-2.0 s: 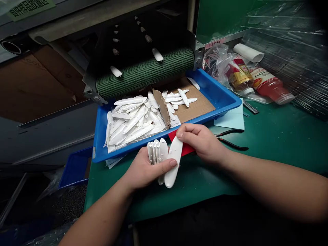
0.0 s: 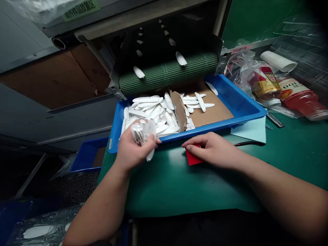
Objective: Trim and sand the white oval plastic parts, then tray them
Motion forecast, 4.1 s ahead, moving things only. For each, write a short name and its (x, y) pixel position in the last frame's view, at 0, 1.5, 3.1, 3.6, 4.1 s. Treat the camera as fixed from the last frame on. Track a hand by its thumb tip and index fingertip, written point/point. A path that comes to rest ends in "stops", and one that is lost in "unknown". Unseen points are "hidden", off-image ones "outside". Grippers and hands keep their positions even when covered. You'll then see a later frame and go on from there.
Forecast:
stack of white oval plastic parts: (143, 134) (170, 149) (179, 179) (181, 182) (179, 179)
red sanding pad: (194, 156) (197, 152) (202, 146) (209, 168) (206, 154)
left hand: (154, 134)/(152, 128) (186, 153)/(177, 153) (180, 172)/(193, 169) (181, 172)/(182, 174) (178, 173)/(183, 175)
right hand: (187, 150)/(182, 149) (184, 141)/(192, 149) (193, 142)/(190, 143) (194, 149)/(188, 150) (197, 146)/(191, 146)

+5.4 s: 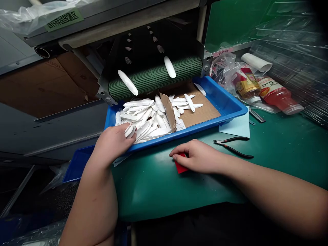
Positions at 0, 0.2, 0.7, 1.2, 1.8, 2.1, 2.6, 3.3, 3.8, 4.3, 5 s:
stack of white oval plastic parts: (130, 131) (118, 128) (160, 156) (162, 155) (167, 174) (170, 176) (172, 175) (114, 129) (139, 112) (129, 119) (164, 148)
red sanding pad: (181, 164) (181, 164) (186, 156) (189, 145) (189, 143) (193, 146) (190, 152) (183, 154) (183, 156) (184, 151) (185, 151)
left hand: (137, 133)/(128, 139) (128, 130)/(124, 131) (173, 162)/(167, 158) (172, 160)/(167, 161) (170, 169)/(182, 160) (167, 166)/(179, 162) (166, 166)/(178, 166) (129, 123)/(123, 118) (148, 121)/(139, 113) (145, 126)/(139, 119) (176, 150)/(171, 149)
right hand: (175, 158)/(170, 159) (175, 157)/(170, 158) (173, 146)/(180, 152) (180, 137)/(183, 144) (181, 140)/(176, 140) (184, 141)/(177, 141) (187, 148)/(180, 148) (179, 149)/(173, 148) (180, 150)/(173, 150) (176, 142)/(176, 149) (176, 141)/(182, 148)

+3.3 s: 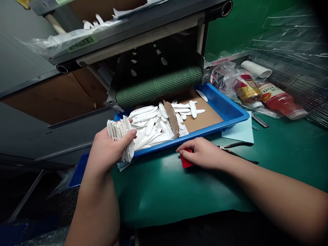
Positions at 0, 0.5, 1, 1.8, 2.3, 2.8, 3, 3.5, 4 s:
stack of white oval plastic parts: (121, 135) (144, 118) (135, 126) (168, 153) (176, 164) (180, 169) (182, 174) (182, 176) (176, 166)
red sanding pad: (187, 159) (186, 161) (187, 156) (188, 156) (194, 140) (200, 150) (209, 156) (207, 155) (200, 153)
left hand: (135, 129)/(129, 125) (152, 127)/(144, 119) (150, 133)/(144, 125) (179, 155)/(175, 154) (180, 163)/(185, 161) (182, 167)/(189, 161) (182, 168)/(190, 163) (183, 169)/(191, 166) (178, 166)/(186, 162)
right hand: (182, 154)/(177, 153) (184, 155)/(176, 155) (179, 147)/(180, 154) (179, 146)/(185, 153) (188, 133)/(186, 136) (190, 141)/(188, 143) (191, 141)/(187, 146) (197, 150)/(197, 154) (187, 144)/(185, 146)

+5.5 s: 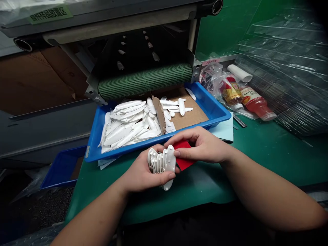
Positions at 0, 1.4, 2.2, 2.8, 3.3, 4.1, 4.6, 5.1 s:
stack of white oval plastic parts: (162, 164) hidden (151, 147) (156, 157) (163, 171) (168, 179) (172, 181) (172, 183)
red sanding pad: (184, 156) (178, 148) (180, 149) (178, 159) (190, 142) (193, 148) (196, 161) (204, 157)
left hand: (174, 175)/(168, 158) (124, 142)/(125, 132) (167, 148)/(162, 142) (165, 160)/(163, 158) (167, 167)/(173, 163) (168, 171)/(175, 165) (169, 173)/(177, 170) (168, 173)/(176, 171)
right hand: (174, 156)/(165, 148) (172, 143)/(167, 143) (168, 139)/(175, 147) (166, 151)/(176, 157) (175, 135)/(173, 137) (178, 140)/(176, 142) (181, 149)/(178, 153) (195, 155)/(190, 158)

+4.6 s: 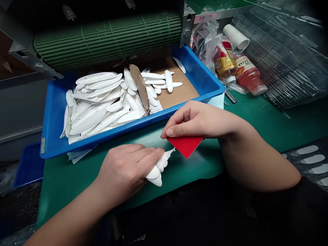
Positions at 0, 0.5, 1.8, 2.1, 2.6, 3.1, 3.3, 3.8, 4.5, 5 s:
stack of white oval plastic parts: (158, 169) (159, 171) (143, 167) (141, 160) (140, 160) (123, 151) (107, 146) (114, 136) (140, 146) (146, 156)
red sanding pad: (186, 144) (193, 138) (167, 137) (123, 107) (127, 84) (133, 52) (151, 126) (160, 158) (178, 116) (173, 119)
white oval plastic part: hidden hidden hidden hidden (70, 102) (105, 66) (122, 119) (142, 123) (153, 138) (157, 140)
left hand: (155, 160)/(164, 156) (153, 160)/(163, 156) (158, 166)/(163, 147) (152, 156)/(156, 140) (148, 156)/(154, 138) (124, 141)/(132, 126) (106, 130)/(113, 122) (128, 130)/(127, 119) (144, 149)/(146, 152) (147, 150)/(152, 144)
right hand: (168, 132)/(165, 136) (183, 136)/(178, 140) (153, 134)/(164, 134) (94, 99)/(112, 103) (83, 106)/(91, 98) (104, 41)/(127, 50) (138, 113)/(156, 119) (141, 161)/(155, 156) (164, 116)/(165, 119) (163, 116)/(163, 118)

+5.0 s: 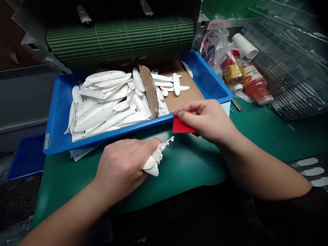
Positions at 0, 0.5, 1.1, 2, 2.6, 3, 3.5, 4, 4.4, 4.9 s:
stack of white oval plastic parts: (154, 159) (157, 167) (157, 167) (150, 152) (150, 152) (155, 153) (153, 150) (142, 171) (127, 182) (129, 182)
red sanding pad: (183, 124) (186, 147) (192, 142) (186, 132) (237, 112) (234, 116) stops
black-handled cutting pliers: (212, 137) (212, 137) (212, 137) (212, 137) (212, 137) (212, 134) (205, 160) (172, 166) (153, 173) (157, 176)
white oval plastic part: (166, 144) (168, 153) (171, 153) (166, 149) (162, 152) (167, 156) (163, 154) (155, 166) (138, 173) (148, 170)
left hand: (155, 154)/(161, 147) (155, 157)/(165, 152) (160, 159)/(166, 155) (159, 155)/(158, 156) (167, 153)/(162, 147) (166, 159)/(157, 157) (162, 158)/(156, 155) (161, 164)/(154, 157) (145, 173)/(139, 167) (149, 170)/(140, 163)
right hand: (175, 121)/(173, 122) (175, 131)/(173, 135) (179, 132)/(172, 133) (179, 136)/(181, 133) (244, 119)/(246, 101) (213, 144)/(210, 128) (203, 164)/(199, 155) (179, 173)/(170, 161) (162, 178)/(156, 169) (162, 180)/(159, 172)

